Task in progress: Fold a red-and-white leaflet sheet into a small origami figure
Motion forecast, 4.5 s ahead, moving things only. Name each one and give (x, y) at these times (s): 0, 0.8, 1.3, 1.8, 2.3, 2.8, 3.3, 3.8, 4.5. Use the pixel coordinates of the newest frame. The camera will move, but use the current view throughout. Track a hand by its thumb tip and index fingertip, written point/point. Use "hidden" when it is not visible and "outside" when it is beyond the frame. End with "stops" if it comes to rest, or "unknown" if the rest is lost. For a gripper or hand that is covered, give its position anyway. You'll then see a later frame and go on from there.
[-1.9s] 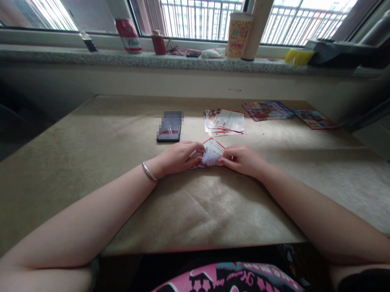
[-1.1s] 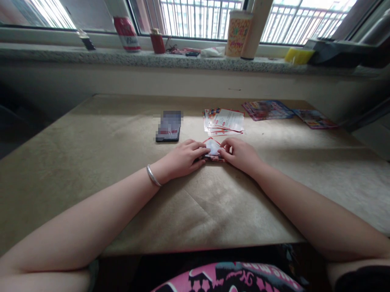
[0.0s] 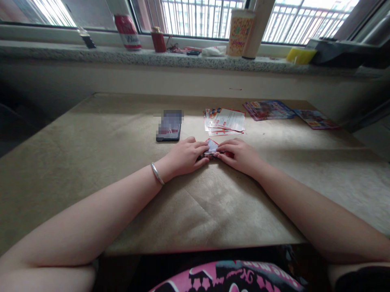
left hand: (210, 160)/(210, 149) (210, 160)/(213, 146) (211, 160)/(212, 146) (210, 158)/(213, 146) (209, 156)/(213, 143) (209, 160)/(210, 149) (210, 159)/(211, 145) (210, 158)/(212, 143) (210, 154)/(211, 141)
right hand: (217, 156)/(215, 153) (217, 154)/(212, 151) (216, 155)/(212, 149) (216, 159)/(212, 149) (216, 158)/(211, 147) (215, 160)/(209, 151) (216, 160)/(210, 151) (215, 158)/(210, 149) (216, 154)/(212, 146)

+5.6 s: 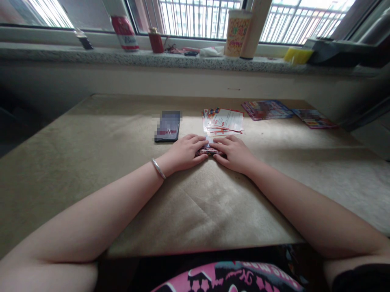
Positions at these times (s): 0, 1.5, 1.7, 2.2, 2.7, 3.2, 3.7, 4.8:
left hand: (208, 155)/(209, 143) (205, 152)/(207, 142) (204, 152)/(207, 144) (201, 157)/(204, 158) (200, 160)/(209, 160) stops
right hand: (214, 155)/(209, 147) (214, 161)/(207, 160) (214, 161)/(207, 161) (215, 161)/(207, 161) (217, 161)/(208, 161) (222, 159)/(212, 162) (232, 156)/(221, 161) (245, 155)/(238, 161)

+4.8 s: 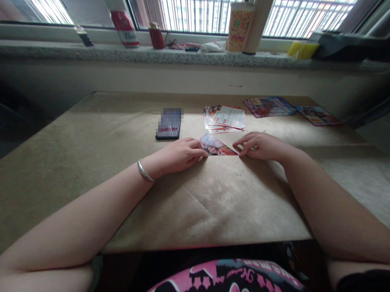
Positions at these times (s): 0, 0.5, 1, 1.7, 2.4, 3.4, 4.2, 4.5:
left hand: (201, 156)/(208, 158) (202, 157)/(210, 155) (207, 156)/(214, 155) (190, 153)/(197, 158) (176, 154)/(180, 159) (206, 154)/(209, 149) (207, 152)/(204, 151) (210, 151)/(208, 151)
right hand: (248, 152)/(240, 158) (230, 152)/(222, 152) (224, 154)/(217, 156) (225, 154)/(218, 157) (225, 155)/(218, 158) (217, 155)/(216, 152) (215, 152)/(215, 153) (217, 148)/(217, 150)

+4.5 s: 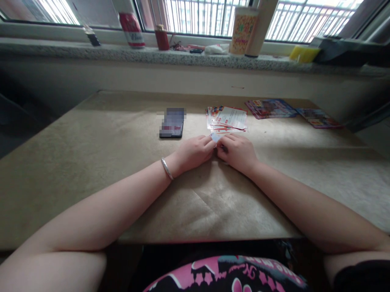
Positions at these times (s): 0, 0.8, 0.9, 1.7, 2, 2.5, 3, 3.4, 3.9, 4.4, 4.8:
red-and-white leaflet sheet: (215, 140) (212, 141) (212, 141) (210, 139) (213, 140) (216, 141) (221, 141) (226, 140) (226, 141) (214, 146) (214, 146)
left hand: (212, 149)/(210, 149) (208, 145)/(203, 146) (208, 145)/(203, 146) (205, 143)/(201, 145) (212, 146)/(208, 148) (212, 148)/(207, 149) (207, 145)/(203, 147) (202, 142)/(199, 144) (200, 139)/(197, 141) (209, 153)/(209, 139) (210, 157)/(212, 139)
right hand: (219, 147)/(219, 149) (230, 146)/(229, 146) (231, 146)/(230, 146) (235, 142)/(232, 141) (218, 147)/(218, 149) (221, 149)/(222, 152) (231, 147)/(230, 150) (238, 145)/(236, 147) (237, 147)/(235, 149) (223, 157)/(221, 158) (220, 151)/(221, 140)

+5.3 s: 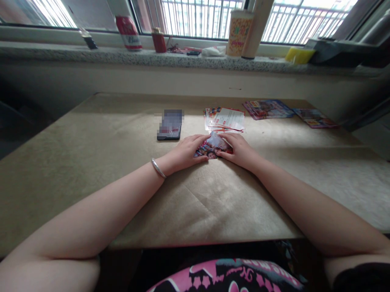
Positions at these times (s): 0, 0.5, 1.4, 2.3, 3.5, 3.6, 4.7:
red-and-white leaflet sheet: (213, 146) (213, 142) (214, 148) (215, 155) (211, 154) (211, 154) (205, 144)
left hand: (208, 159)/(212, 137) (205, 152)/(207, 136) (205, 149)/(207, 153) (203, 156)/(207, 156) (203, 173)/(210, 156) stops
right hand: (217, 153)/(216, 137) (223, 148)/(219, 135) (222, 149)/(219, 156) (224, 157)/(221, 158) (225, 155)/(220, 149) (224, 156)/(218, 148) (225, 152)/(225, 155)

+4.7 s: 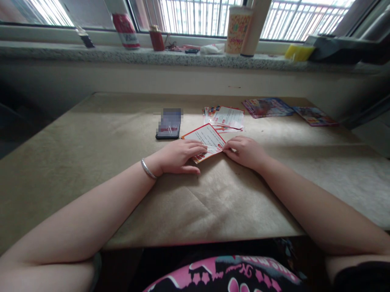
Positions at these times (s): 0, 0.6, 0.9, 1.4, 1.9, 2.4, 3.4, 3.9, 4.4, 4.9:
left hand: (201, 174)/(208, 154) (198, 150)/(201, 146) (198, 148)/(196, 151) (197, 148)/(194, 148) (201, 151)/(199, 150) (201, 150)/(203, 147) (200, 151)/(204, 147) (201, 151)/(201, 147) (201, 151)/(201, 146) (204, 153)/(208, 145)
right hand: (224, 151)/(224, 153) (223, 153)/(220, 155) (223, 153)/(219, 152) (221, 152)/(212, 152) (220, 150)/(212, 151) (222, 151)/(214, 150) stops

